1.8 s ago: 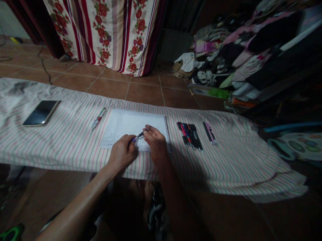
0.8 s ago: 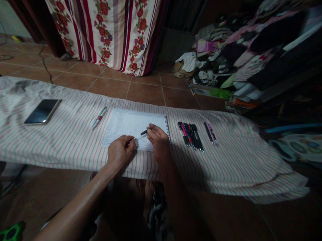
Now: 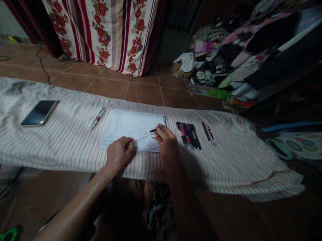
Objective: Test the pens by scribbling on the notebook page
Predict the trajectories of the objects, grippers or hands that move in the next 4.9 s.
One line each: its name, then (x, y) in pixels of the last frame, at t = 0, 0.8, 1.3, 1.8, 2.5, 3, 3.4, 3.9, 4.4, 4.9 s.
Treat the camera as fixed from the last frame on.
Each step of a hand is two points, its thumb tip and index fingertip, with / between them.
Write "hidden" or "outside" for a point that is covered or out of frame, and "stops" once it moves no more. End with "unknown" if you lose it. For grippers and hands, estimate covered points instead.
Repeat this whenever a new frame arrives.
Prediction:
purple pen barrel: (128, 144) (127, 144) (127, 144) (127, 144) (129, 144) (131, 141) (125, 139) (125, 137) (127, 139) (127, 139)
thin white ink refill: (141, 137) (141, 137) (140, 138) (140, 138) (140, 138) (142, 136) (150, 131) (146, 132) (143, 133) (141, 135)
left hand: (133, 142)/(134, 142) (132, 142)/(133, 141) (133, 142)/(133, 141) (133, 142)/(133, 142) (136, 141)/(137, 142) (133, 142)/(135, 135) (125, 141)/(129, 137) (123, 141)/(127, 134) (127, 140)/(130, 138) (129, 141)/(131, 138)
right hand: (157, 128)/(158, 125) (160, 136)/(159, 134) (160, 137)/(158, 134) (158, 133)/(157, 129) (143, 133)/(142, 134) (149, 129)/(147, 131) (159, 126)/(158, 128) (154, 127)/(153, 128) (151, 127)/(150, 128) (149, 127)/(149, 129)

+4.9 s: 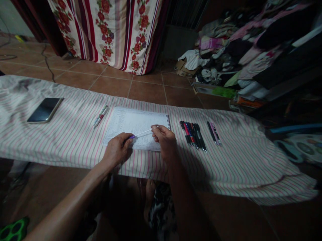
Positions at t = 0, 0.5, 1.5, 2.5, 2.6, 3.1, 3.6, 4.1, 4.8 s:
right hand: (153, 126)/(152, 128) (143, 129)/(142, 130) (145, 129)/(143, 131) (144, 130)/(142, 130) stops

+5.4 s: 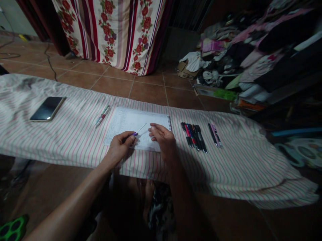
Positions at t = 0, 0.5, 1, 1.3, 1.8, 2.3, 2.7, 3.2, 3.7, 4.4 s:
purple pen barrel: (134, 135) (132, 136) (140, 140) stops
thin white ink refill: (142, 128) (135, 123) (145, 127) stops
left hand: (138, 137)/(137, 135) (137, 134)/(137, 132) (144, 138)/(147, 142) (144, 138)/(146, 143) (144, 138)/(147, 143) (145, 138)/(145, 144) (143, 137)/(143, 144) stops
right hand: (152, 127)/(151, 125) (162, 132)/(161, 130) (144, 131)/(142, 132) (143, 131)/(142, 132) (145, 130)/(144, 132) (143, 131)/(142, 131) (143, 132)/(141, 133) stops

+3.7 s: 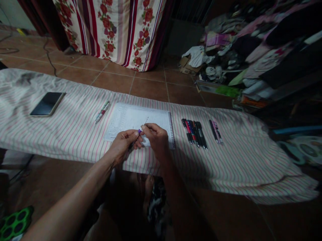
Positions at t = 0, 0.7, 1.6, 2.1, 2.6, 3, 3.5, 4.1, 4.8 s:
left hand: (143, 133)/(143, 138) (142, 133)/(143, 139) (142, 133)/(143, 139) (140, 132)/(139, 140) (140, 130)/(139, 137) (138, 130)/(136, 133) (138, 136)/(138, 134) (141, 138)/(141, 133) (134, 140)/(142, 134)
right hand: (143, 126)/(142, 129) (144, 126)/(143, 129) (143, 125)/(141, 127) (139, 125)/(139, 127) (140, 123)/(139, 125) (149, 119)/(147, 121) (144, 122)/(143, 122) unknown

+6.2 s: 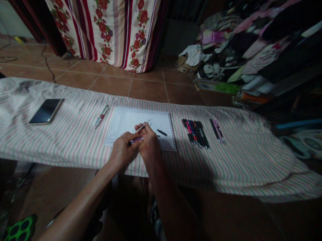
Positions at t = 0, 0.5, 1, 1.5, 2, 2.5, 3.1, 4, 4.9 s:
purple pen barrel: (135, 141) (133, 141) (126, 138) stops
thin white ink refill: (142, 127) (141, 126) (153, 121) (145, 122) (144, 122) (142, 121) (143, 122) (143, 122) (135, 121)
left hand: (140, 140)/(142, 137) (138, 140)/(140, 139) (135, 135)/(134, 135) (134, 134)/(134, 135) (134, 134)/(133, 136) (135, 134)/(135, 134) (133, 134)/(133, 133) (134, 135)/(135, 134) (133, 133)/(134, 131)
right hand: (146, 123)/(143, 125) (143, 123)/(141, 126) (156, 119)/(152, 120) (149, 119)/(147, 121) (147, 119)/(145, 122) (140, 122)/(143, 119) (142, 121)/(145, 121) (141, 122)/(144, 122) (133, 128)/(134, 126)

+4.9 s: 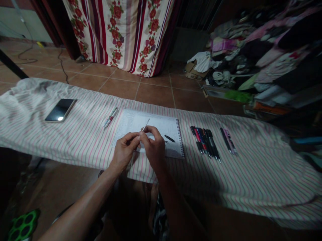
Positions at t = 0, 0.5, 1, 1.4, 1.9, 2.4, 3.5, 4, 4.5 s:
purple pen barrel: (136, 141) (137, 140) (142, 139) (142, 139) (142, 139) (139, 141) (140, 143) (142, 141) (143, 140)
black pen grip section: (170, 139) (170, 139) (170, 139) (170, 139) (170, 139) hidden (171, 136) (167, 130) (169, 127)
thin white ink refill: (145, 126) (146, 130) (147, 134) (146, 135) (148, 132) (144, 130) (145, 130) (147, 132) (148, 132)
left hand: (142, 138)/(143, 136) (143, 139)/(144, 139) (145, 141)/(148, 139) (146, 142)/(148, 140) (146, 140)/(148, 139) (144, 139)/(145, 139) (146, 139)/(147, 139) (148, 141)/(148, 142) (147, 142)/(146, 137)
right hand: (143, 132)/(143, 131) (151, 125)/(149, 118) (151, 127)/(145, 126) (151, 127)/(145, 127) (149, 127)/(147, 120) (168, 125)/(167, 121) (172, 137)/(169, 134) (168, 128)/(165, 126) (170, 125)/(165, 123)

